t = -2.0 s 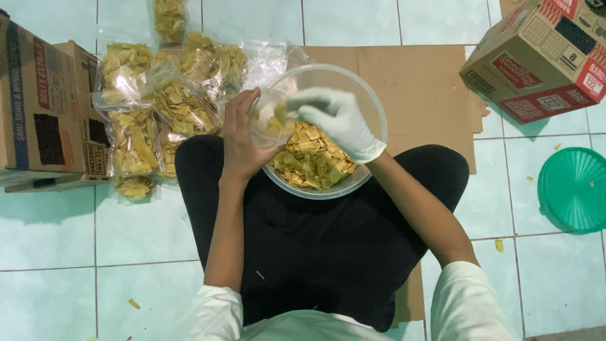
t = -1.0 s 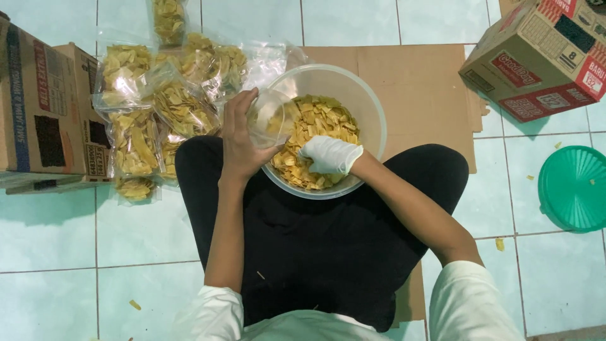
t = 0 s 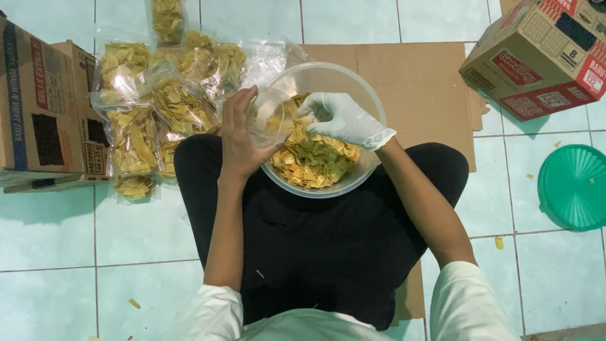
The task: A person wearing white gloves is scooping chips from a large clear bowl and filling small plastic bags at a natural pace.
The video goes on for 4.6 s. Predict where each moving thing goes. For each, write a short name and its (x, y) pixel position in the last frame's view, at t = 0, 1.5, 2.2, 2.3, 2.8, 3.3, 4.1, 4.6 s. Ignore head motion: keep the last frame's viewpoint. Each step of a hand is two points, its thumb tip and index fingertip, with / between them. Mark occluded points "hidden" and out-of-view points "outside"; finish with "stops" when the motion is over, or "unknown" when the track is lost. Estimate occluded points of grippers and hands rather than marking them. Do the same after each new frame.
right hand: (308, 131)/(303, 115) (304, 158)/(287, 118) (311, 158)/(309, 153) (311, 154)/(309, 148) (320, 174)/(319, 137) (322, 145)/(315, 137) (303, 98)/(315, 83) (315, 140)/(311, 114)

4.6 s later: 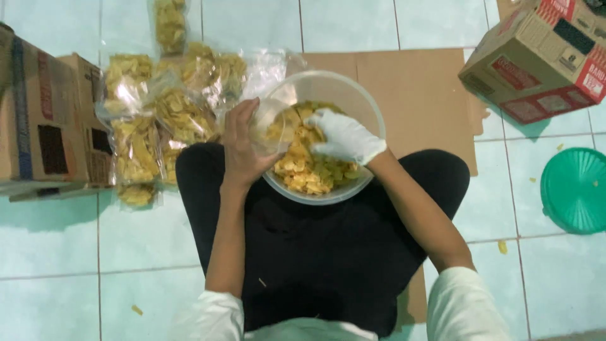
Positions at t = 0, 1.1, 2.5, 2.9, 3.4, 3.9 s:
small clear plastic bag: (268, 127) (271, 132) stops
left hand: (294, 145)/(258, 101) (295, 150)/(259, 105) (295, 149)/(264, 111) stops
right hand: (315, 150)/(310, 124) (324, 148)/(323, 141) (328, 188)/(336, 151) (335, 178)/(336, 165) (331, 164)/(319, 155) (326, 147)/(318, 133)

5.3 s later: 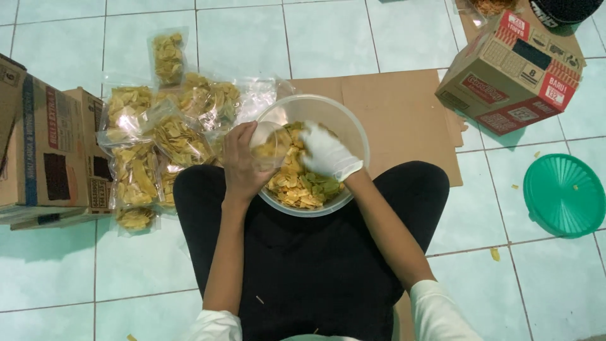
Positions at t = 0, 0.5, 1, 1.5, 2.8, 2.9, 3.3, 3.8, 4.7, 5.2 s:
left hand: (284, 156)/(257, 123) (283, 156)/(258, 124) (284, 156)/(261, 124) (283, 157)/(258, 125) (281, 173)/(251, 133) (281, 175)/(253, 132) (279, 173)/(255, 131) stops
right hand: (301, 155)/(300, 139) (308, 186)/(303, 184) (309, 190)/(297, 179) (307, 155)/(299, 150) (310, 210)/(309, 188) (312, 208)/(311, 192) (310, 197)/(305, 181) (303, 174)/(299, 163) (304, 162)/(302, 157) (281, 157)/(279, 149)

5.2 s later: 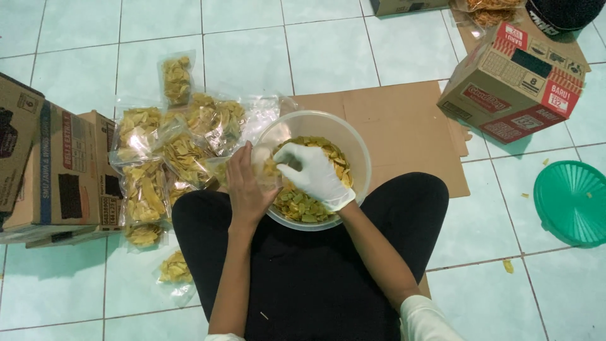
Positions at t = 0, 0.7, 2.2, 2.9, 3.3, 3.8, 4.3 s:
right hand: (280, 168)/(278, 160) (298, 217)/(299, 194) (297, 182)/(297, 180) (296, 176)/(298, 170) (293, 153)/(294, 148) (280, 178)/(278, 175) (313, 218)/(319, 198)

